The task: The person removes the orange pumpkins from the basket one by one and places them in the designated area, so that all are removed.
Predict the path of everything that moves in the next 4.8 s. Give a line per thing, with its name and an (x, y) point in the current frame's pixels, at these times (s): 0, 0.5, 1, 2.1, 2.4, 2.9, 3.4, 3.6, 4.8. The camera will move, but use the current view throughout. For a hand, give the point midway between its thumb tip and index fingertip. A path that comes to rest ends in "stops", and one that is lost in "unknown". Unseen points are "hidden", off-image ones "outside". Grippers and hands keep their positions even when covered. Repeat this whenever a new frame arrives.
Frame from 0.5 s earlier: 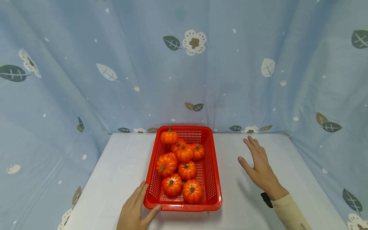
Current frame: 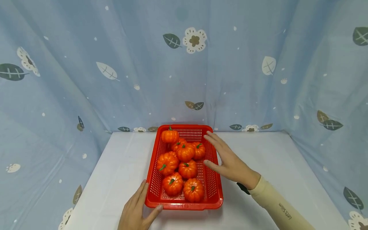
small orange pumpkin: (167, 164) (167, 164) (167, 164) (168, 157) (182, 147) (220, 134) (234, 142) (232, 144) (230, 146)
right hand: (204, 150) (167, 161) (159, 167) (164, 159) (178, 150) (219, 135) (233, 142) (232, 144) (225, 136)

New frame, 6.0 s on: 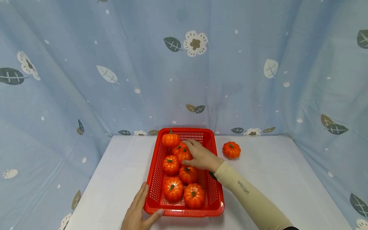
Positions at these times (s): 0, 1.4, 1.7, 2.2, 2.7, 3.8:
small orange pumpkin: (185, 155) (198, 140) (212, 135) (238, 138) (252, 146) (250, 151)
right hand: (181, 153) (196, 140) (211, 135) (237, 139) (251, 146) (250, 152)

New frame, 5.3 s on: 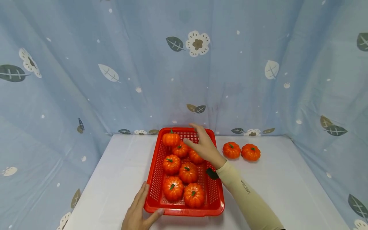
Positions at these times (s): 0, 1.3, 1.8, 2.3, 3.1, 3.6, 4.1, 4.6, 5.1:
small orange pumpkin: (171, 139) (171, 139) (170, 140) (171, 138) (188, 138) (209, 137) (240, 138) (269, 145) (272, 152)
right hand: (185, 132) (168, 138) (168, 140) (167, 138) (183, 139) (206, 138) (240, 140) (269, 145) (274, 154)

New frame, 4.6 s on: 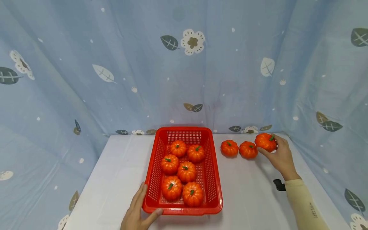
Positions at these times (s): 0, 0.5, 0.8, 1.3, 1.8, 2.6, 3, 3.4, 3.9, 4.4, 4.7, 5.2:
small orange pumpkin: (266, 142) (269, 149) stops
small orange pumpkin: (193, 194) (193, 194) (193, 194) (193, 194) (193, 194) (193, 194) (193, 194) (193, 194) (192, 194) (192, 194) (191, 192) (200, 177)
right hand: (266, 143) (271, 151) (270, 152) (270, 152) (271, 146) (217, 158) (196, 181) (189, 192) (187, 198) (188, 198) (188, 195) (200, 178)

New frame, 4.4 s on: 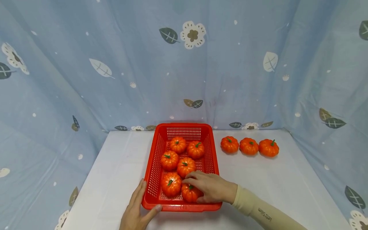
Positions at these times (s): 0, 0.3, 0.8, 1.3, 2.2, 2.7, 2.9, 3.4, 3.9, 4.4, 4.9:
small orange pumpkin: (191, 191) (191, 190) (200, 174) (230, 151) (286, 141) (289, 147) (288, 147) stops
right hand: (188, 195) (188, 193) (199, 176) (229, 154) (287, 140) (292, 146) (291, 147) (290, 148) (291, 145) (281, 133) (243, 137)

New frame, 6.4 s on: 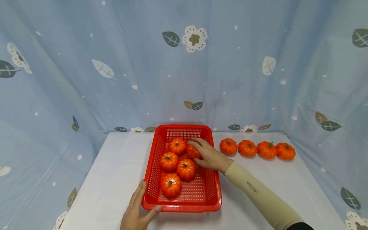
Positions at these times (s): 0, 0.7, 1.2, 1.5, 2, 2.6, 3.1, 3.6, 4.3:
small orange pumpkin: (194, 151) (194, 152) (192, 152) (192, 151) (195, 145) (212, 145) (231, 153) (232, 164) (230, 169)
right hand: (189, 152) (190, 155) (189, 154) (188, 152) (191, 146) (210, 148) (229, 154) (230, 165) (229, 169)

